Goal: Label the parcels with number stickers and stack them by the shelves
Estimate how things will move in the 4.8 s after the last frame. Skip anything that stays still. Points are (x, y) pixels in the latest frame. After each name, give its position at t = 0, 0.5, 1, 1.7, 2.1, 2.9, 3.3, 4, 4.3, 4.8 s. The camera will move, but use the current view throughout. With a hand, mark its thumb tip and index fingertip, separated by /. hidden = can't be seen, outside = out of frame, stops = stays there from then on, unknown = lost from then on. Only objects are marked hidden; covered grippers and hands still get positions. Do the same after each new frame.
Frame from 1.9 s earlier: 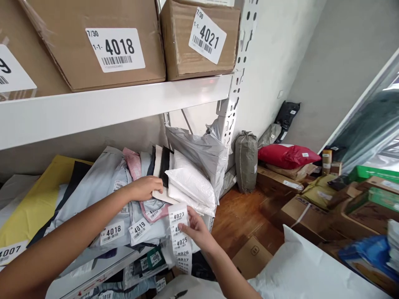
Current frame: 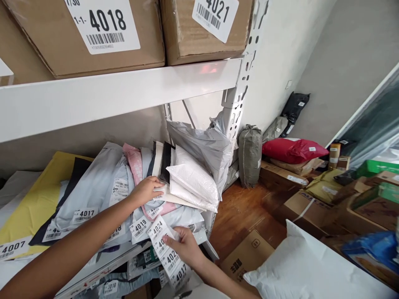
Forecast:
strip of number stickers: (169, 253) (178, 227) (178, 224) (174, 235) (180, 233) (195, 237) (188, 236) (181, 222) (180, 221) (182, 240)
number sticker 4024: (157, 228) (185, 198) (172, 203) (169, 197) (169, 199) (170, 197) (170, 197) (169, 197) (169, 197) hidden
number sticker 4025: (171, 257) hidden hidden hidden (174, 208) (179, 207) (182, 206) (184, 189) (181, 188) (176, 189)
number sticker 4026: (174, 221) (181, 219) (178, 221) hidden hidden hidden (185, 218) (182, 216) stops
number sticker 4017: (180, 273) (177, 229) (181, 231) (176, 228) hidden hidden (187, 232) (185, 230) stops
left hand: (163, 192)/(164, 187) (165, 175)/(168, 177) (166, 188)/(167, 198) (169, 190)/(166, 190) (169, 193)/(166, 193) (174, 196)/(170, 188) (186, 209)/(187, 208) (182, 187)/(180, 188) (180, 185)/(178, 186) (177, 185)/(171, 177)
right hand: (165, 232)/(167, 240) (184, 202)/(185, 204) (175, 203)/(174, 210) (174, 199)/(175, 210) (178, 213)/(175, 220) (196, 234)/(194, 229) (188, 223)/(187, 210) (184, 192)/(180, 193) (183, 189)/(181, 197) (187, 210)/(185, 221)

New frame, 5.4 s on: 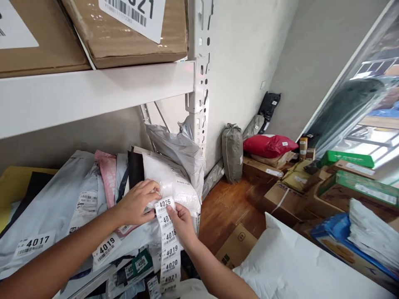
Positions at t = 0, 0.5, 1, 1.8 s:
strip of number stickers: (170, 247) (163, 234) (176, 239) (188, 238)
number sticker 4026: (165, 204) (157, 204) (157, 216) (150, 209)
number sticker 4017: (166, 220) (160, 220) (170, 228) (181, 231)
left hand: (157, 207)/(162, 204) (159, 195)/(157, 200) (161, 203)/(156, 209) (152, 201)/(147, 196)
right hand: (168, 206)/(165, 213) (160, 209)/(160, 216) (174, 236)/(185, 245) (187, 233)/(198, 238)

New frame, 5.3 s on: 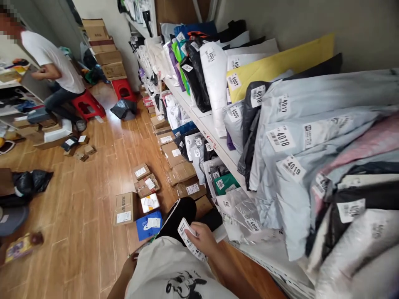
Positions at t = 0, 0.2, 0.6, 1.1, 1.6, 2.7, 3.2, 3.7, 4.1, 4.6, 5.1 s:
strip of number stickers: (190, 238) (187, 236) (154, 229) (82, 249) (82, 254) (120, 221) (130, 216) (127, 211) (124, 212) (120, 213) (122, 215)
number sticker 4017: (183, 228) (182, 225) (155, 224) hidden hidden (128, 221) (143, 216) (138, 212) (135, 217) (143, 231) hidden
number sticker 4018: hidden hidden hidden hidden hidden hidden (139, 216) (135, 211) (131, 216) (125, 219) (130, 218)
number sticker 4019: hidden hidden hidden hidden hidden hidden (134, 216) (131, 211) (127, 214) (122, 217) (126, 217)
number sticker 4020: hidden hidden hidden hidden hidden hidden (130, 216) (127, 210) (124, 212) (120, 214) (123, 216)
left hand: (140, 260)/(142, 258) (142, 237)/(142, 235) (152, 228)/(159, 220) (82, 253)/(76, 254) (85, 255)/(80, 252) unknown
right hand: (186, 230)/(196, 239) (187, 229)/(195, 240) (154, 233)/(150, 234) (79, 264)/(81, 263) (82, 259)/(86, 259) (129, 222)/(129, 222) (143, 218)/(144, 217) (137, 213)/(139, 212) (134, 219)/(135, 220) (144, 228)/(144, 230) (138, 220)/(138, 219)

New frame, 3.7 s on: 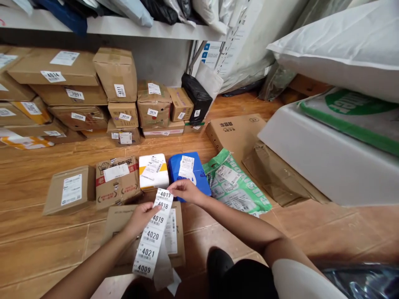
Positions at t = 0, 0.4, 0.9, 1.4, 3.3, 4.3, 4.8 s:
strip of number stickers: (153, 234) (156, 251) (155, 273) (162, 260) (160, 237) (136, 233) (108, 240)
number sticker 4017: (165, 195) (175, 213) (200, 203) hidden hidden hidden hidden
number sticker 4018: (162, 206) (169, 226) (175, 248) (175, 225) (146, 192) hidden hidden
number sticker 4019: (157, 220) (163, 238) (167, 259) (170, 240) hidden (134, 208) (142, 190)
number sticker 4020: (153, 236) (155, 252) (158, 271) (164, 256) hidden (135, 222) hidden
left hand: (164, 207)/(162, 211) (170, 226)/(163, 230) (173, 248)/(163, 250) (173, 226)/(171, 231) (153, 222)/(152, 229) (127, 207)/(133, 207) (115, 216)/(116, 223)
right hand: (168, 193)/(167, 192) (179, 213)/(180, 213) (195, 201)/(197, 203) (183, 200)/(180, 203) (143, 193)/(147, 197) (134, 207)/(136, 203) (142, 192)/(144, 192)

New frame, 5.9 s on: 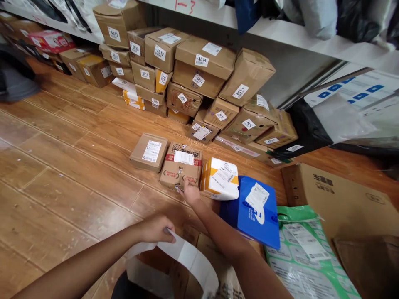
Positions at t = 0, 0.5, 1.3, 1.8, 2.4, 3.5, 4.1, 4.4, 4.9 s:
strip of number stickers: (184, 253) (171, 235) (173, 212) (175, 214) (172, 217) stops
number sticker 4020: hidden hidden (179, 194) (178, 196) (169, 192) (142, 166) (143, 162) hidden hidden
left hand: (175, 241)/(174, 242) (172, 223)/(170, 225) (174, 190)/(172, 189) (178, 198)/(176, 194) (168, 192)/(166, 192) (148, 170)/(150, 164) (151, 163)/(154, 167) (151, 161)/(154, 165) (150, 162)/(157, 163)
right hand: (179, 189)/(183, 184) (185, 188)/(191, 183) (178, 197)/(176, 194) (178, 196)/(178, 200) (167, 199)/(169, 203) (168, 199)/(169, 203) (167, 200)/(168, 203) stops

